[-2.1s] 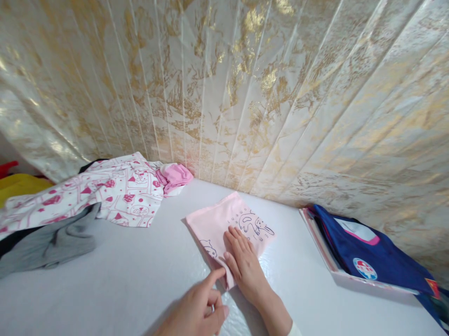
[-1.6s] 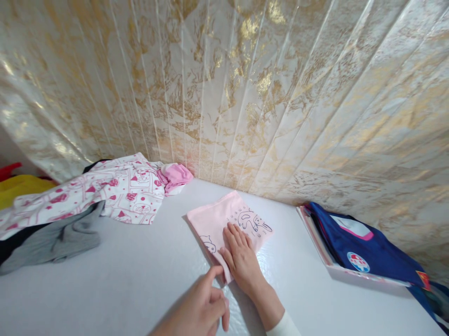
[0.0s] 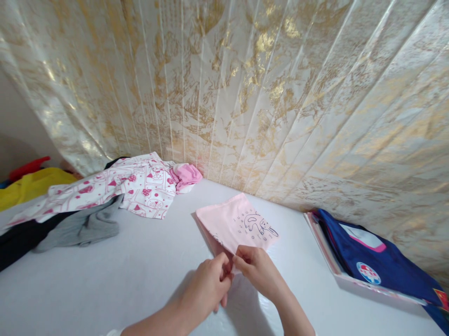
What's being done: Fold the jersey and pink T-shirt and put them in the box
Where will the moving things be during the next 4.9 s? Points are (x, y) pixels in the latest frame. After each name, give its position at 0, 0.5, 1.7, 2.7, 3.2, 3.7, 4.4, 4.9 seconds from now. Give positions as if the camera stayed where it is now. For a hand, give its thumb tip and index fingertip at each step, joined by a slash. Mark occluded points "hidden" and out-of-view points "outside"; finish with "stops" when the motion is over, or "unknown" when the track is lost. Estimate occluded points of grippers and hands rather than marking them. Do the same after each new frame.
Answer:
pink T-shirt with rabbit print: (236, 230) (236, 231) (235, 231) (219, 224) (220, 224) (218, 225) (219, 226) (221, 224)
left hand: (227, 277)/(231, 278) (225, 282)/(227, 287) (217, 280)/(230, 280) (246, 260)/(249, 264) (249, 255)/(251, 261) (241, 256)/(252, 259) (252, 252)/(254, 254) (226, 255)/(245, 259)
right hand: (238, 260)/(243, 269) (234, 256)/(234, 259) (237, 273)/(228, 264) (259, 263)/(255, 258) (254, 263)/(254, 266) (259, 268)/(256, 270) (259, 257)/(257, 260) (264, 261)/(259, 262)

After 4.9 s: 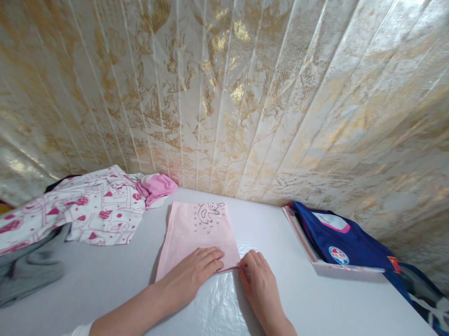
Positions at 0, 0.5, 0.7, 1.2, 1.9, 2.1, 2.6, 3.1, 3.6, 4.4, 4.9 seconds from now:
pink T-shirt with rabbit print: (199, 237) (201, 238) (200, 238) (200, 236) (202, 237) (201, 235) (219, 244) (226, 246) (226, 246) (226, 249) (225, 249)
left hand: (205, 272)/(226, 271) (181, 299)/(199, 262) (166, 294)/(188, 266) (152, 262)/(169, 253) (154, 259)/(157, 271) (157, 263)/(165, 269) (180, 236)/(183, 243) (180, 241)/(193, 230) (196, 301)/(196, 299) (188, 299)/(188, 309) (197, 296)/(200, 294)
right hand: (247, 267)/(242, 270) (250, 268)/(238, 257) (221, 269)/(208, 251) (211, 273)/(205, 252) (192, 270)/(187, 279) (209, 249)/(197, 250) (216, 266)/(219, 245) (207, 258)/(208, 239) (208, 260)/(208, 241) (202, 259)/(209, 238) (215, 243)/(198, 234)

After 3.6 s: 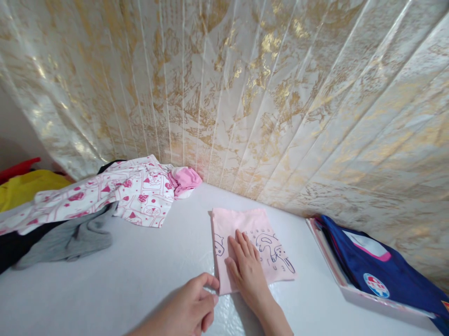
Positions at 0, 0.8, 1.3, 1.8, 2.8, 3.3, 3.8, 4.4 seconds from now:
pink T-shirt with rabbit print: (249, 247) (248, 250) (247, 251) (243, 243) (226, 254) stops
left hand: (221, 295)/(218, 293) (210, 291)/(210, 300) (218, 290)/(220, 288) (231, 263)/(235, 251) (246, 229)/(262, 222) (260, 216)/(257, 219) (259, 222)/(260, 222) (258, 221)/(260, 224)
right hand: (230, 257)/(229, 239) (224, 255)/(231, 236) (237, 242)/(221, 230) (213, 210)/(210, 211) unknown

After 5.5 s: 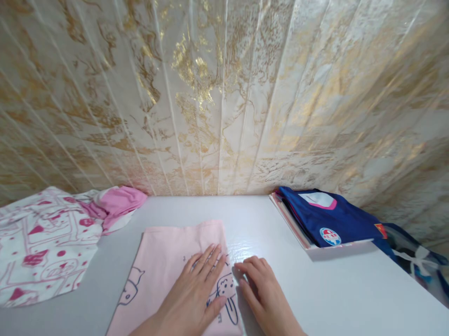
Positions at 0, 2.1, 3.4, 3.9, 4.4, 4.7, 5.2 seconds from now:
pink T-shirt with rabbit print: (179, 278) (179, 279) (182, 281) (182, 280) (182, 278) (185, 271) (182, 275)
left hand: (224, 296)/(229, 259) (169, 301)/(180, 298) (122, 313)/(134, 270) unknown
right hand: (243, 276)/(233, 270) (220, 228)/(222, 222) (219, 277)/(233, 250) unknown

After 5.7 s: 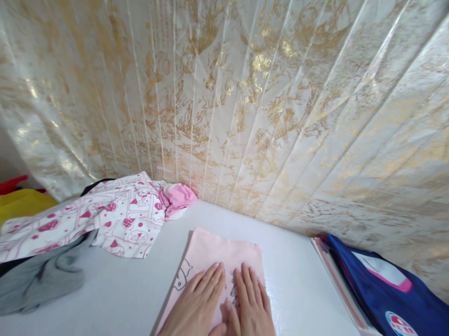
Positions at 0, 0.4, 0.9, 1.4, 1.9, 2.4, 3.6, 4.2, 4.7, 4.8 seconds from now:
pink T-shirt with rabbit print: (219, 285) (222, 288) (226, 280) (226, 277) (227, 278) (229, 281) (226, 287) (225, 279) (230, 290) (229, 291)
left hand: (213, 319)/(228, 278) (223, 315)/(234, 278) (207, 312)/(220, 285) (208, 301)/(217, 273) (207, 300)/(216, 271) (208, 313)/(212, 274) (226, 258)/(225, 236) (182, 273)/(190, 267) (158, 319)/(168, 317) (160, 319)/(171, 315)
right hand: (227, 302)/(232, 272) (241, 285)/(256, 265) (219, 231)/(211, 225) (211, 222)/(215, 227) (208, 225)/(206, 225) (204, 221)/(202, 222) (248, 256)/(256, 239) (231, 296)/(236, 264) (180, 295)/(165, 291) (189, 296)/(171, 294)

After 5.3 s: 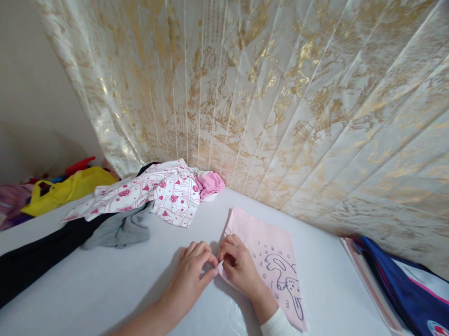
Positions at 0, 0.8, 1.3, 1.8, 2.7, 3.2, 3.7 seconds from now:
pink T-shirt with rabbit print: (260, 263) (259, 263) (260, 257) (256, 259) (262, 248) (287, 259) (268, 264)
left hand: (213, 270)/(216, 270) (202, 269)/(207, 271) (227, 297)/(240, 266) (292, 330)/(306, 295) (307, 249)/(310, 260) (260, 240)/(247, 228) (235, 276)/(254, 271)
right hand: (230, 264)/(221, 265) (227, 251)/(217, 242) (294, 295)/(291, 277) (310, 324)/(308, 329) (318, 307)/(307, 288) (325, 284)/(318, 268) (301, 276)/(293, 255)

